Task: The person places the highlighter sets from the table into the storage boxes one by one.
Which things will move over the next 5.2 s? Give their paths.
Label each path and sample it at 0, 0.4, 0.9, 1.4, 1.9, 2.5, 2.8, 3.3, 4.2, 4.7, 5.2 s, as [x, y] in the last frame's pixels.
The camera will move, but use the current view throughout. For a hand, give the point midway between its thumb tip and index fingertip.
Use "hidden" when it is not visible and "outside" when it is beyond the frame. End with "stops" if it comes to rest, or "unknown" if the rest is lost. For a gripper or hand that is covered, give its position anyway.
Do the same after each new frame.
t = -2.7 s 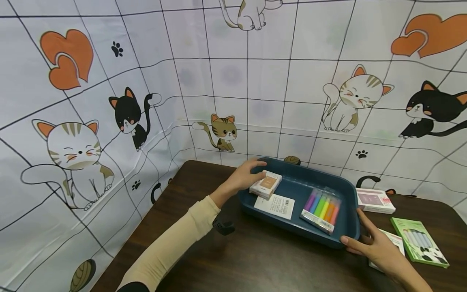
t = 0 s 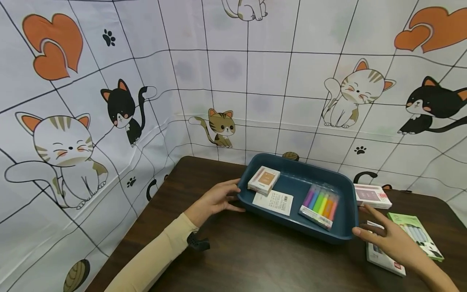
green panda-print highlighter box: [417, 235] [417, 235] [417, 235] [417, 235] [417, 235] [417, 235] [418, 234] [416, 233] [416, 229] [427, 216] [377, 193]
right hand: [356, 213] [384, 217] [400, 216] [415, 217] [418, 222] [420, 234] [420, 237] [417, 237] [415, 228] [423, 212] [379, 192]

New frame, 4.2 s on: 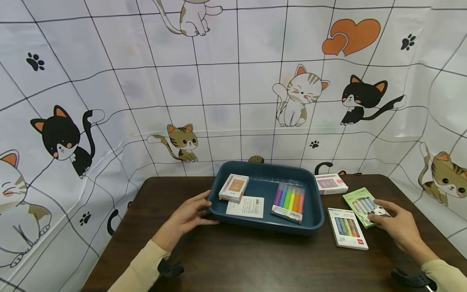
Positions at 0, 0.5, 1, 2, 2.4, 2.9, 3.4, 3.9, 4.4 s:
green panda-print highlighter box: [366, 207] [372, 194] [330, 182] [271, 186] [252, 180] [240, 176] [234, 186] stops
right hand: [368, 206] [370, 191] [333, 180] [271, 180] [254, 176] [242, 173] [239, 167] [249, 165] [275, 170]

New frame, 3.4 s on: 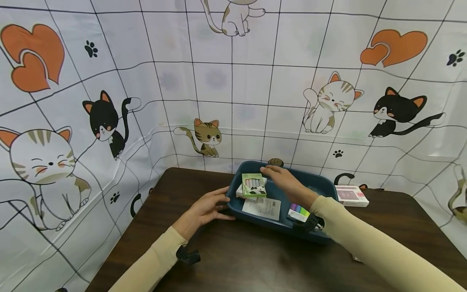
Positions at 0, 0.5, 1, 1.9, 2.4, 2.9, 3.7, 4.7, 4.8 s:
right hand: [261, 167] [272, 167] [297, 174] [336, 175] [348, 179] [352, 181] [348, 182] [345, 190] [346, 190]

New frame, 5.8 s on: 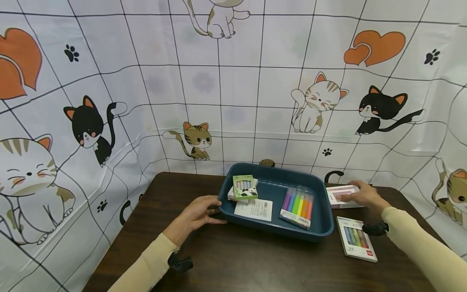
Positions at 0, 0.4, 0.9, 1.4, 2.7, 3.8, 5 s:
white and pink highlighter box: [345, 195] [349, 199] [358, 196] [352, 185] [295, 181] [279, 189] [279, 188]
right hand: [342, 189] [345, 192] [354, 190] [348, 177] [292, 174] [279, 174] [306, 174]

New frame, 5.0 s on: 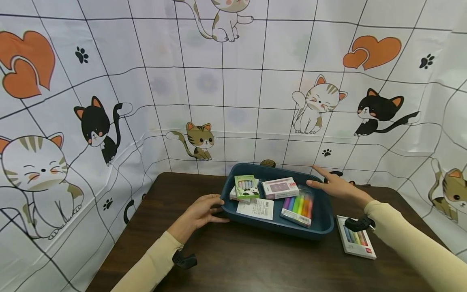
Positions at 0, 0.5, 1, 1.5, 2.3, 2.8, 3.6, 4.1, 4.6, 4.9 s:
white box of multicolored highlighters with red logo: [356, 238] [356, 238] [356, 238] [356, 238] [355, 236] [354, 236] [360, 237] [363, 237] [366, 238] [368, 241]
right hand: [307, 173] [319, 181] [333, 190] [346, 212] [349, 227] [348, 230] [352, 227] [355, 226] [358, 223] [358, 221]

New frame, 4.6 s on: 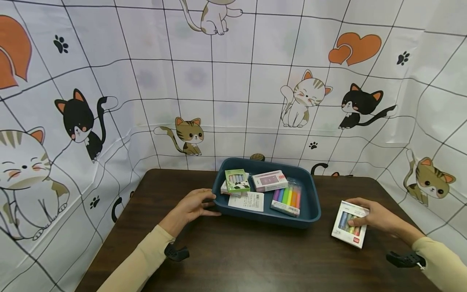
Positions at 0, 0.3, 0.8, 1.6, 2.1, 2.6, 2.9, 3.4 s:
white box of multicolored highlighters with red logo: [350, 224] [352, 226] [360, 205] [323, 188] [300, 186] [280, 187] [272, 191] hidden
right hand: [342, 211] [342, 210] [351, 191] [319, 176] [296, 173] [277, 175] [270, 178] unknown

